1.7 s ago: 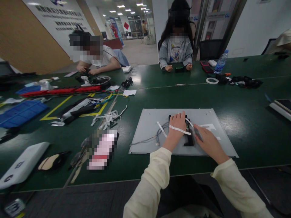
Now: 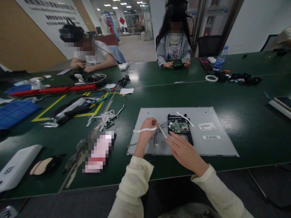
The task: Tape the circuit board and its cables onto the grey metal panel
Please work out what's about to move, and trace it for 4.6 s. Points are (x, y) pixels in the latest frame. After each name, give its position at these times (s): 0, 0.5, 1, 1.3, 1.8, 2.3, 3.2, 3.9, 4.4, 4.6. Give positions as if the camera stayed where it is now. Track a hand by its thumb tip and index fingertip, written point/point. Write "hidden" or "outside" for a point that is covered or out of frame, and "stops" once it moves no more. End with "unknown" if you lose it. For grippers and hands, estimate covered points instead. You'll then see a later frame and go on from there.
white tape strip: (145, 130) (138, 132) (148, 132) (151, 133) (144, 132) (155, 143) (185, 136) (191, 136) (193, 137) (196, 137)
left hand: (157, 124)/(157, 123) (156, 121)/(156, 122) (160, 123)/(160, 123) (159, 122)/(160, 123) (159, 126)/(159, 124) (162, 130)/(163, 126) (175, 141)/(179, 132) (192, 151)/(190, 138) (193, 153)/(191, 141) (194, 153)/(191, 141)
right hand: (173, 149)/(165, 142) (168, 149)/(159, 141) (161, 150)/(156, 140) (160, 152)/(156, 140) (162, 155)/(157, 145) (171, 152)/(168, 142) (198, 135)/(195, 134) (196, 136)/(197, 131) (206, 148)/(204, 140) (205, 152)/(205, 141)

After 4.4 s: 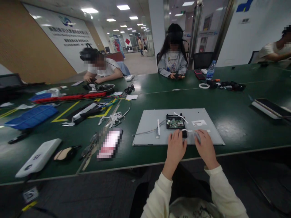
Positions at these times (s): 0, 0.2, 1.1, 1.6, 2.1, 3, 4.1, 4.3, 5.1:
left hand: (185, 140)/(183, 132) (186, 140)/(184, 132) (187, 142)/(185, 139) (185, 142)/(185, 140) (184, 144)/(183, 140) (183, 145)/(182, 137) (188, 144)/(187, 140) (189, 144)/(187, 141) (189, 144)/(188, 138)
right hand: (196, 137)/(195, 131) (196, 140)/(196, 133) (199, 140)/(198, 133) (199, 141)/(198, 134) (206, 144)/(203, 136) (204, 144)/(200, 138) (194, 140)/(191, 133) (196, 140)/(192, 134) (198, 141)/(194, 135)

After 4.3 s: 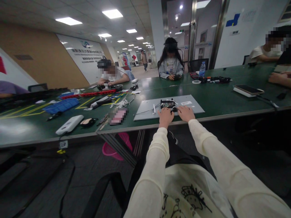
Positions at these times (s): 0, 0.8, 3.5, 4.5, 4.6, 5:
right hand: (179, 111)/(177, 108) (180, 111)/(178, 109) (176, 111)/(174, 107) (176, 111)/(175, 108) (177, 108)/(176, 106) (171, 95)/(169, 95)

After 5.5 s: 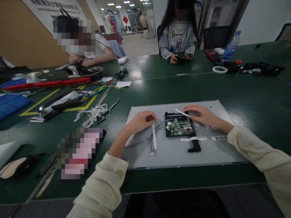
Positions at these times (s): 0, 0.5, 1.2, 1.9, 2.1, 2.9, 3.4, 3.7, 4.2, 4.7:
right hand: (190, 117)/(183, 112) (192, 117)/(183, 112) (190, 118)/(181, 112) (196, 122)/(191, 116) (196, 122)/(194, 120) (199, 124)/(199, 126) (199, 123)/(198, 125) (200, 122)/(198, 125) (200, 117)/(197, 118) (178, 173)/(161, 158)

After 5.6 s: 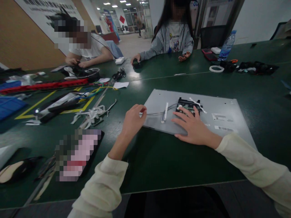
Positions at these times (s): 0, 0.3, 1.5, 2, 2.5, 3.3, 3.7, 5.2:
grey metal panel: (194, 119) (217, 112) (251, 106) stops
circuit board in black bracket with cables: (188, 110) (211, 101) (249, 101) hidden hidden (173, 126) stops
white tape strip: (166, 111) (187, 97) (230, 91) stops
left hand: (146, 112)/(148, 112) (148, 114)/(150, 115) (151, 118)/(153, 120) (151, 118)/(153, 120) (150, 119)/(152, 120) (156, 116)/(158, 107) (166, 131)/(168, 118) (164, 135)/(166, 124)
right hand: (176, 137)/(171, 122) (190, 115)/(190, 104) unknown

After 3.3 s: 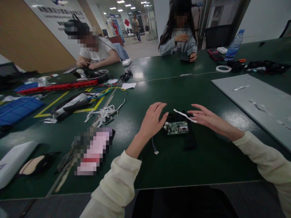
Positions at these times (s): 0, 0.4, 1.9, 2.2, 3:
left hand: (166, 114)/(168, 106) (175, 129)/(177, 117) (173, 133)/(175, 122) (173, 136)/(176, 119) (173, 137)/(177, 125)
right hand: (195, 115)/(191, 106) (203, 112)/(199, 102) (156, 123)/(150, 113) (157, 126)/(152, 114) (157, 132)/(153, 128)

